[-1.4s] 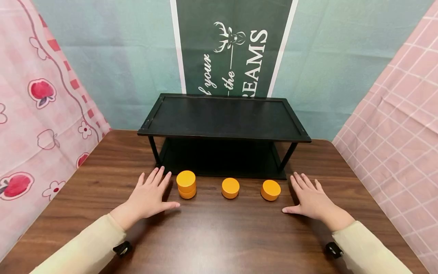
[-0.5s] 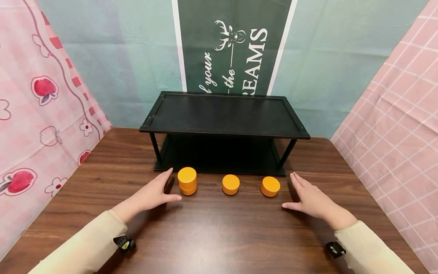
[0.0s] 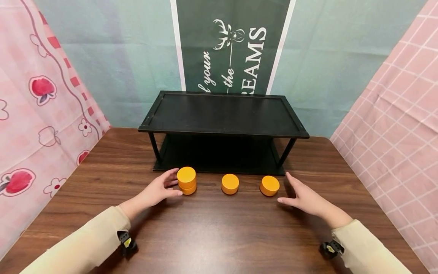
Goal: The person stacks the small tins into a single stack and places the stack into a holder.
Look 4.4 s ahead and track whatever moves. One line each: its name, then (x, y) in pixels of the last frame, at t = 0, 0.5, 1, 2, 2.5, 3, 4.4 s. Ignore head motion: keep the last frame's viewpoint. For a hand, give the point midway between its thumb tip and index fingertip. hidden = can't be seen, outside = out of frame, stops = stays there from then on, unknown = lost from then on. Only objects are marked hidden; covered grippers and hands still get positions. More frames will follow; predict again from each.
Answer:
small round orange tin: (270, 186) (270, 186) (270, 186) (271, 186) (271, 185) (270, 182) (273, 173)
right hand: (289, 187) (284, 186) (281, 185) (278, 188) (277, 186) (277, 184) (279, 174)

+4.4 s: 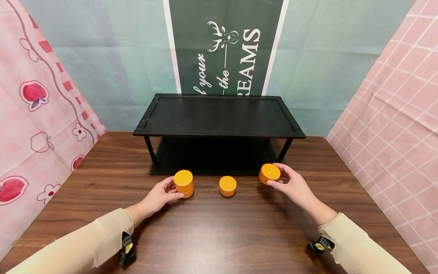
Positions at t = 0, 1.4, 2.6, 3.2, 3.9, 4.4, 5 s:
small round orange tin: (270, 174) (273, 168) (261, 167) (254, 167) (247, 167) (242, 167) (236, 167)
right hand: (276, 175) (279, 169) (266, 168) (259, 167) (253, 168) (247, 167) (242, 167)

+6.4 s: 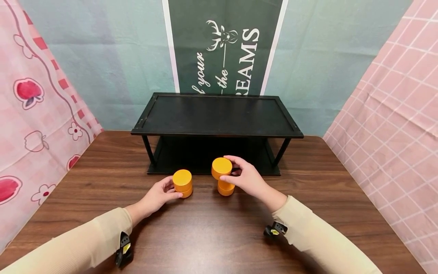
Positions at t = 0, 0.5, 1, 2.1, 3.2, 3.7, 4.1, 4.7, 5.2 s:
small round orange tin: (222, 168) (216, 167) (213, 167) (201, 169) (188, 170) (184, 171) stops
right hand: (226, 168) (221, 167) (217, 167) (205, 169) (192, 170) (188, 171) (186, 171) unknown

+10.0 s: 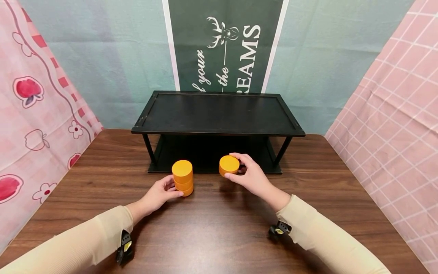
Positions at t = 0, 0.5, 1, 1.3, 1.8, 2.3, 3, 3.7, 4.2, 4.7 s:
stacked pair of orange tins: (183, 186) (183, 186) (183, 186) (183, 186) (183, 186) (183, 186) (183, 186) (184, 187) (189, 187) (198, 187)
small round orange tin: (183, 171) (183, 171) (183, 171) (183, 171) (183, 171) (183, 171) (183, 171) (183, 176) (188, 177) (199, 175)
small round orange tin: (229, 166) (229, 160) (222, 159) (214, 160) (202, 160) (191, 160) (181, 163) (181, 163) (188, 163) (198, 162)
left hand: (185, 187) (185, 187) (185, 187) (185, 187) (185, 186) (185, 186) (186, 187) (185, 187) (191, 188) (201, 186)
right hand: (232, 167) (231, 161) (224, 159) (216, 160) (204, 160) (192, 160) (183, 162) (193, 183) (194, 188) (203, 187)

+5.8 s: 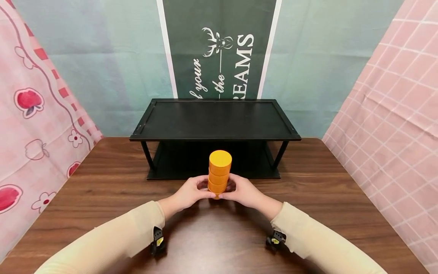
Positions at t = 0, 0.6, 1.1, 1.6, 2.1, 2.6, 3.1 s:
stacked pair of orange tins: (217, 188) (223, 179) (227, 161) (228, 139) (228, 129) (226, 122) (225, 121)
small round orange tin: (219, 176) (224, 165) (229, 144) (230, 118) (230, 109) (228, 103) (226, 102)
small round orange tin: (220, 162) (225, 151) (231, 126) (232, 97) (233, 87) (230, 83) (227, 82)
left hand: (220, 187) (226, 180) (230, 161) (231, 139) (231, 128) (230, 121) (228, 119)
right hand: (223, 189) (228, 182) (232, 164) (234, 141) (233, 130) (232, 122) (232, 121)

